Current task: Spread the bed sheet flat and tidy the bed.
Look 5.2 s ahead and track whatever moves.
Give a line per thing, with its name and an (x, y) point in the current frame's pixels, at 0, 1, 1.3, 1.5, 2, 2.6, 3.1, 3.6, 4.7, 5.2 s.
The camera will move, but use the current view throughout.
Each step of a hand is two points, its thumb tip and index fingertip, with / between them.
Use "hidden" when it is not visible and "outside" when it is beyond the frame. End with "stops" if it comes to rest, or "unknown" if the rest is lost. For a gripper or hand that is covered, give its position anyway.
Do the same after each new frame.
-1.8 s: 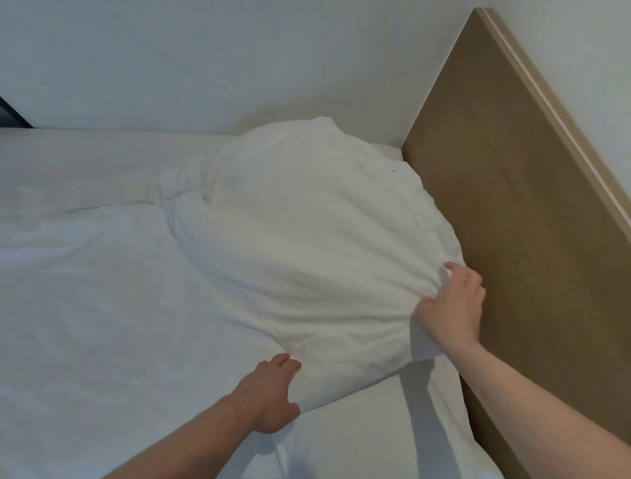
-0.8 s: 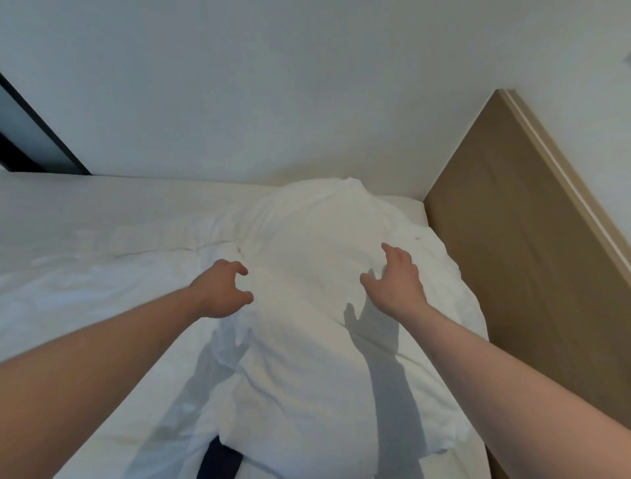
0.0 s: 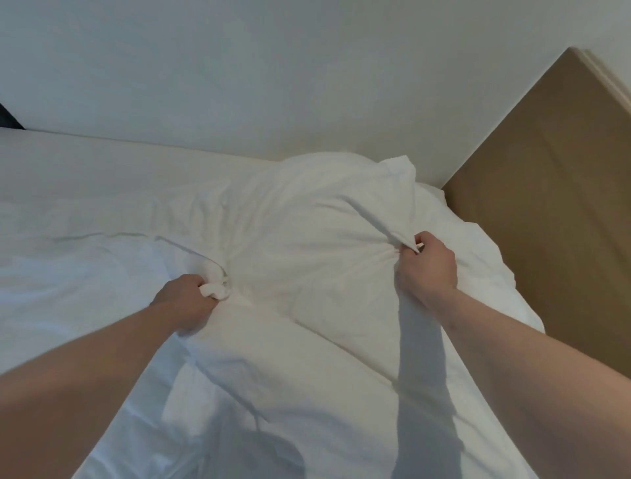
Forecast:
white duvet: (197, 356) (147, 337) (147, 337) (147, 337) (147, 337) (147, 337) outside outside outside outside
left hand: (218, 297)/(205, 296) (269, 284)/(256, 256) (253, 350)/(240, 311) (215, 410)/(205, 362) outside outside outside outside outside outside
right hand: (409, 248)/(407, 251) (402, 263)/(413, 238) (421, 316)/(436, 286) (391, 355)/(413, 321) outside outside outside outside outside outside

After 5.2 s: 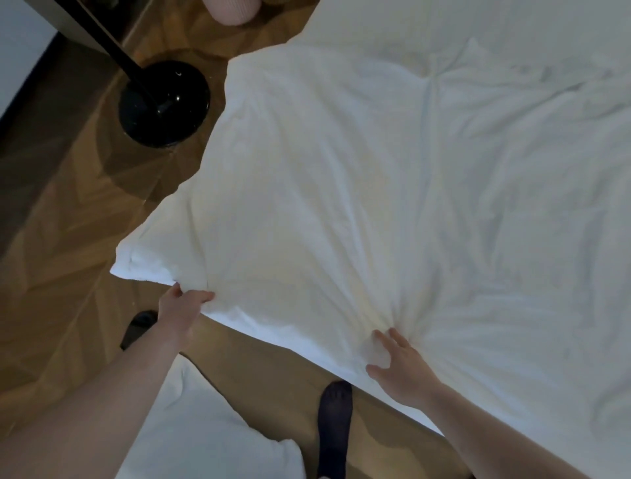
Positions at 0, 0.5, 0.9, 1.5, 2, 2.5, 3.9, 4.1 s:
white duvet: (483, 242) (463, 242) (492, 238) outside outside outside outside outside
left hand: (213, 298)/(205, 289) (185, 257)/(168, 281) (222, 247)/(217, 233) (538, 352)/(587, 359) (560, 329)/(532, 306) outside/(621, 102) outside/(603, 182) outside/(577, 212)
right hand: (369, 363)/(376, 326) (353, 360)/(351, 314) (358, 349)/(363, 310) (592, 305)/(562, 294) (618, 399)/(600, 387) (590, 395)/(574, 349) (584, 362)/(604, 343) (575, 372)/(557, 340)

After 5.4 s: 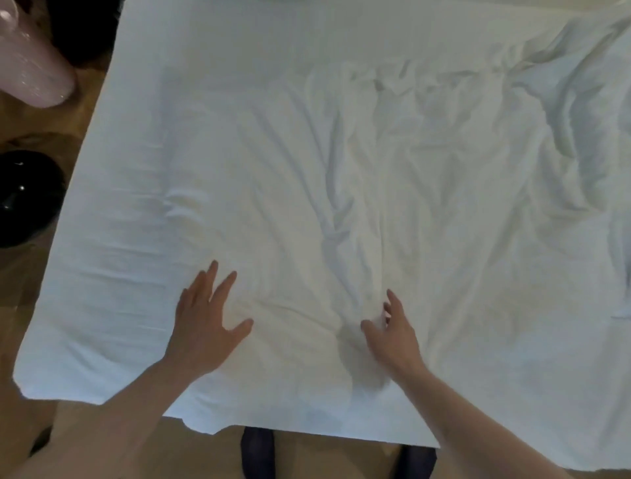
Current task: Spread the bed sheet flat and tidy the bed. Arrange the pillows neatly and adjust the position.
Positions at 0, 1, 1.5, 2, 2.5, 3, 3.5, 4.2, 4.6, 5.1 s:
white duvet: (439, 222) (414, 216) (421, 219) (435, 218) (436, 214) (455, 213) (455, 213) (455, 213) (455, 213) outside
left hand: (253, 318)/(233, 271) (255, 325)/(226, 261) (255, 327)/(228, 267) (321, 393)/(302, 343) (326, 389)/(309, 340) (523, 457)/(475, 361) unknown
right hand: (363, 323)/(386, 293) (322, 193)/(340, 208) (345, 342)/(345, 343) (365, 341)/(372, 342) (396, 357)/(399, 354) outside unknown

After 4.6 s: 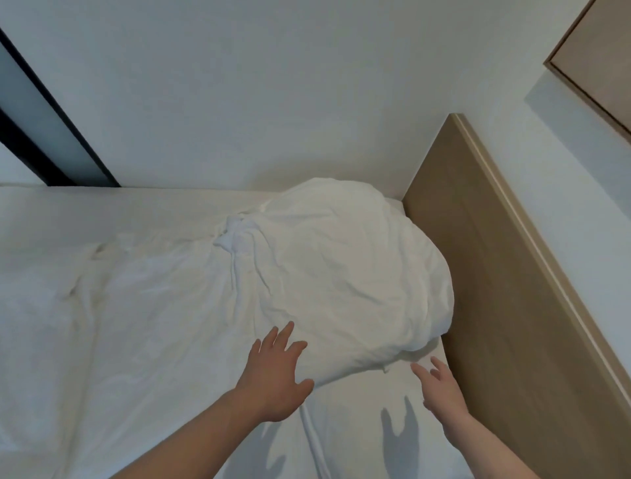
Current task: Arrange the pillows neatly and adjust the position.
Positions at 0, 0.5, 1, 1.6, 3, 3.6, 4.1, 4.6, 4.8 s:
white duvet: (197, 331) (256, 309) (254, 314) (213, 314) (143, 340) (117, 347) (126, 338) (128, 345) (131, 343)
left hand: (313, 374)/(306, 335) (359, 354)/(354, 329) (355, 357)/(351, 333) (188, 283)/(198, 278) (196, 371)/(198, 366) (152, 338)/(141, 344) (193, 302)/(196, 291) (179, 363)/(166, 361) (175, 373)/(180, 361)
right hand: (413, 364)/(431, 357) (423, 311)/(424, 330) (415, 306)/(427, 311) (273, 308)/(247, 299) (211, 253)/(206, 236) (199, 381)/(220, 345) (196, 390)/(200, 380) (204, 425)/(199, 384) (189, 449)/(183, 411)

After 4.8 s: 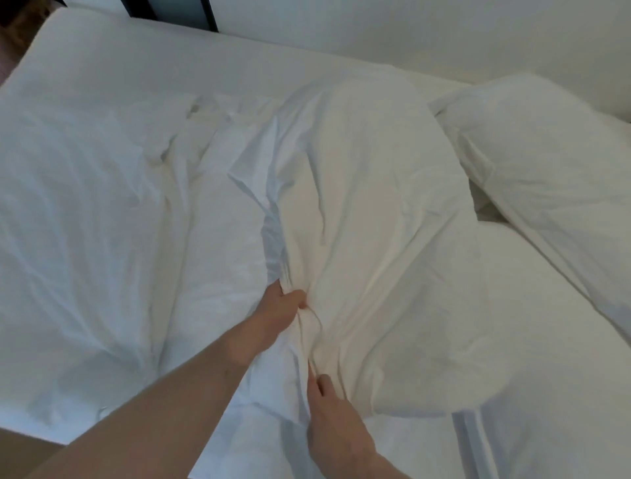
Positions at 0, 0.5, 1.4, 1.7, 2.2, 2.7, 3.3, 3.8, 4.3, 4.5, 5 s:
white duvet: (246, 247) (251, 249) (228, 257) (229, 255) (232, 244) (247, 246) (263, 230) (266, 241) (266, 252) (244, 241) (235, 260)
left hand: (301, 305)/(303, 287) (311, 307)/(283, 289) (253, 409)/(266, 403) (252, 412)/(258, 398) (299, 258)/(276, 261) (282, 179)/(266, 195) (298, 135)/(300, 99) (297, 188)/(278, 160) (297, 197)/(267, 175) (314, 308)/(259, 265) (237, 392)/(240, 395)
right hand: (321, 420)/(310, 360) (354, 400)/(366, 359) (373, 407)/(372, 376) (384, 430)/(385, 377) (332, 407)/(339, 353) (327, 276)/(360, 221) (301, 293)/(335, 250) (302, 278)/(335, 249) (304, 286)/(333, 249) (346, 298)/(362, 258) (435, 330)/(445, 329)

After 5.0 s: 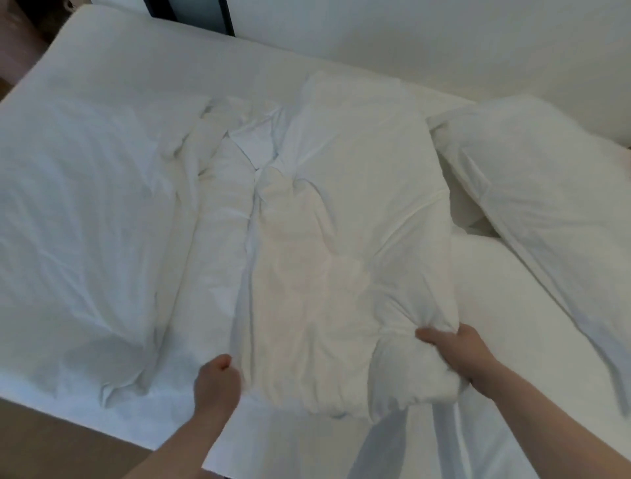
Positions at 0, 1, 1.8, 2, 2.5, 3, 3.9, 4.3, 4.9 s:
white duvet: (237, 257) (214, 250) (9, 200) (9, 200) (9, 200) (67, 200) outside (49, 212) (64, 215)
left hand: (230, 380)/(233, 383) (297, 367)/(306, 336) outside outside outside (25, 147)/(32, 157) outside (38, 200)/(50, 170) outside
right hand: (420, 336)/(430, 335) (389, 321)/(405, 297) outside outside (18, 352)/(90, 303) (24, 316)/(104, 295) outside/(27, 231) outside/(58, 277) (144, 268)/(205, 273)

